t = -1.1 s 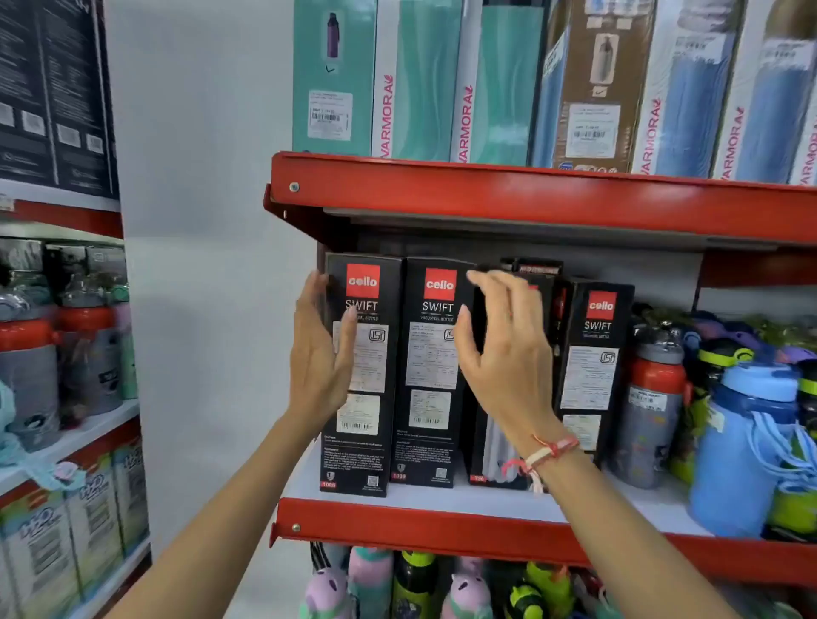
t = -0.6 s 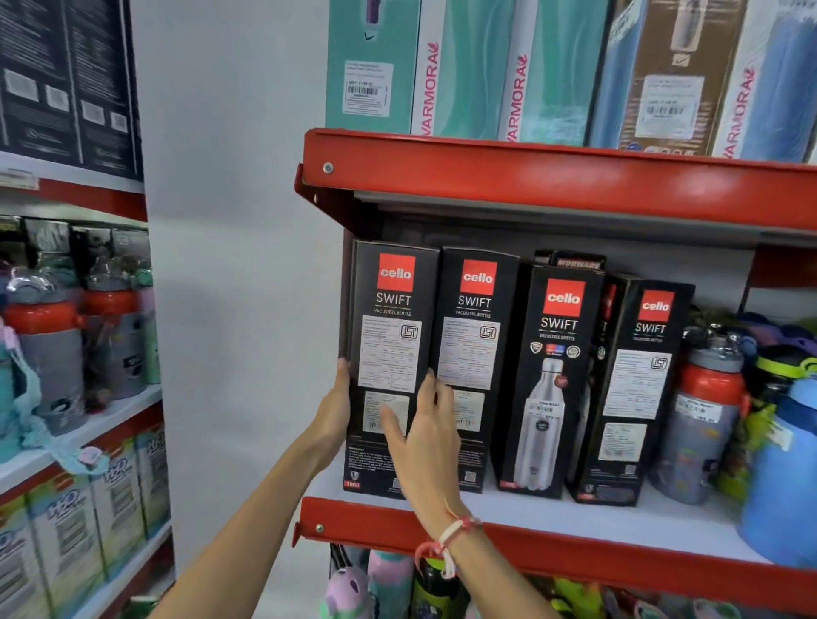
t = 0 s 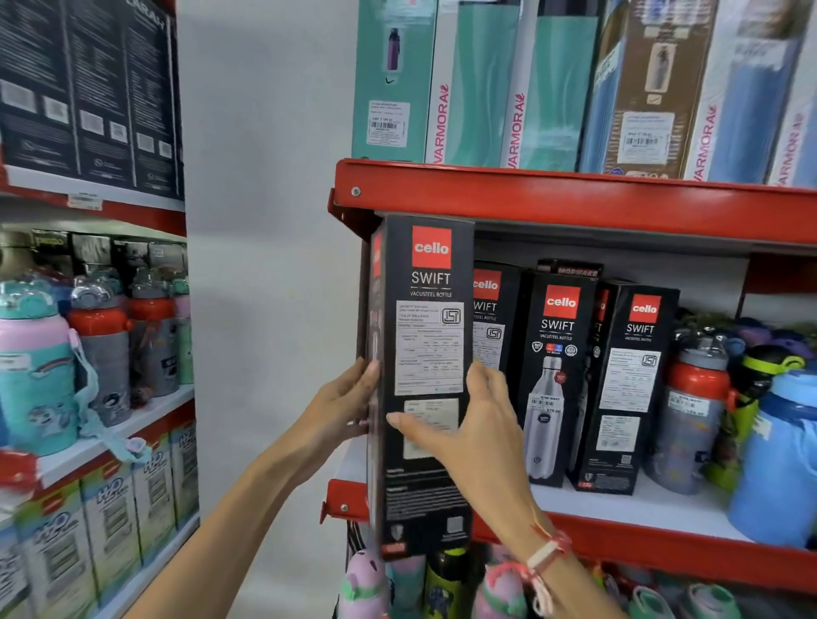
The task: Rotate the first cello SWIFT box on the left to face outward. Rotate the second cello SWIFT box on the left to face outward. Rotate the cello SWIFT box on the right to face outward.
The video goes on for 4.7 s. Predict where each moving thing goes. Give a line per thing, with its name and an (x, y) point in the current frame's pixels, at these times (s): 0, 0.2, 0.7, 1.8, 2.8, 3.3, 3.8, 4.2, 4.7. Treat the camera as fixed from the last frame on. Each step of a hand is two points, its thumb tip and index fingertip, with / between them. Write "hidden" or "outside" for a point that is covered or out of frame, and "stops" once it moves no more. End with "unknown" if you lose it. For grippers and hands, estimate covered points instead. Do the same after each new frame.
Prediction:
black cello SWIFT bottle box: (423, 385) (417, 403) (384, 365) (398, 367) stops
black cello SWIFT bottle box: (493, 351) (493, 351) (493, 351) (489, 373) (493, 369) (484, 367) stops
black cello SWIFT bottle box: (628, 388) (628, 388) (628, 388) (628, 388) (628, 388) (628, 388) (633, 387) (652, 400) (704, 391)
left hand: (382, 364)/(396, 356) (389, 385)/(381, 368) (384, 375)/(365, 331) (400, 376)/(373, 334) (500, 387)/(454, 323) (481, 386)/(444, 340) (530, 423)/(545, 381) (598, 398)/(588, 382) (706, 410)/(661, 367)
right hand: (386, 415)/(455, 348) (376, 426)/(460, 326) (381, 376)/(423, 311) (441, 379)/(522, 324) (504, 379)/(522, 309) (491, 374)/(522, 319) (584, 396)/(657, 368) (617, 408)/(684, 368) (732, 421)/(730, 336)

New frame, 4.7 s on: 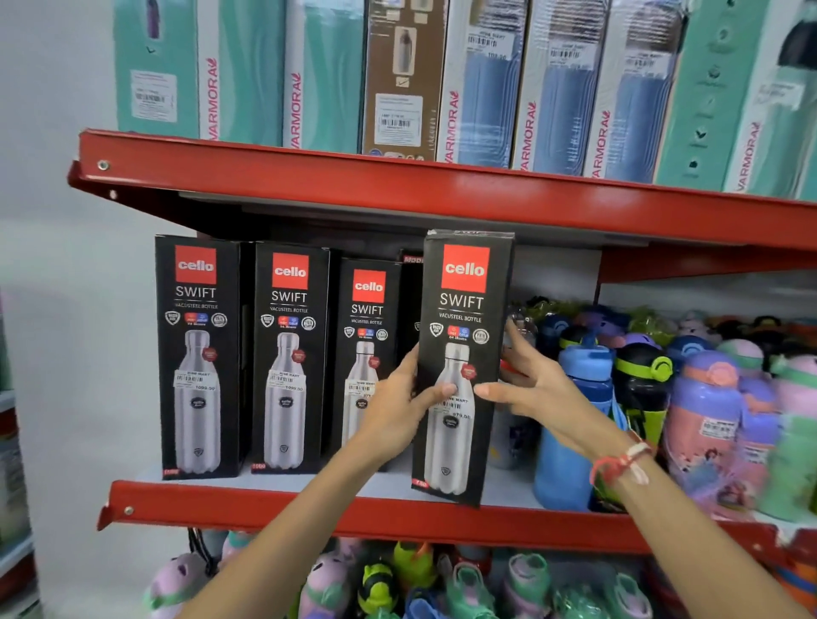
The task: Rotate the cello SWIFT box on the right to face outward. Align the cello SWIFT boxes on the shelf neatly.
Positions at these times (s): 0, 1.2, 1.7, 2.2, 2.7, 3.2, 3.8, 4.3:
black cello SWIFT bottle box: (199, 357) (199, 357) (186, 356) (174, 355) stops
black cello SWIFT bottle box: (288, 359) (288, 359) (288, 359) (288, 359) (273, 358) stops
left hand: (458, 384)/(440, 346) (265, 399)/(271, 376) (140, 432)/(141, 388) (198, 453)/(211, 412) (240, 444)/(237, 408) (255, 466)/(260, 425) (356, 432)/(328, 409) (331, 460)/(322, 436)
right hand: (476, 393)/(494, 313) (319, 408)/(314, 374) (187, 449)/(233, 389) (279, 438)/(308, 406) (291, 462)/(318, 410) (342, 457)/(352, 421) (377, 439)/(384, 416) (386, 477)/(387, 435)

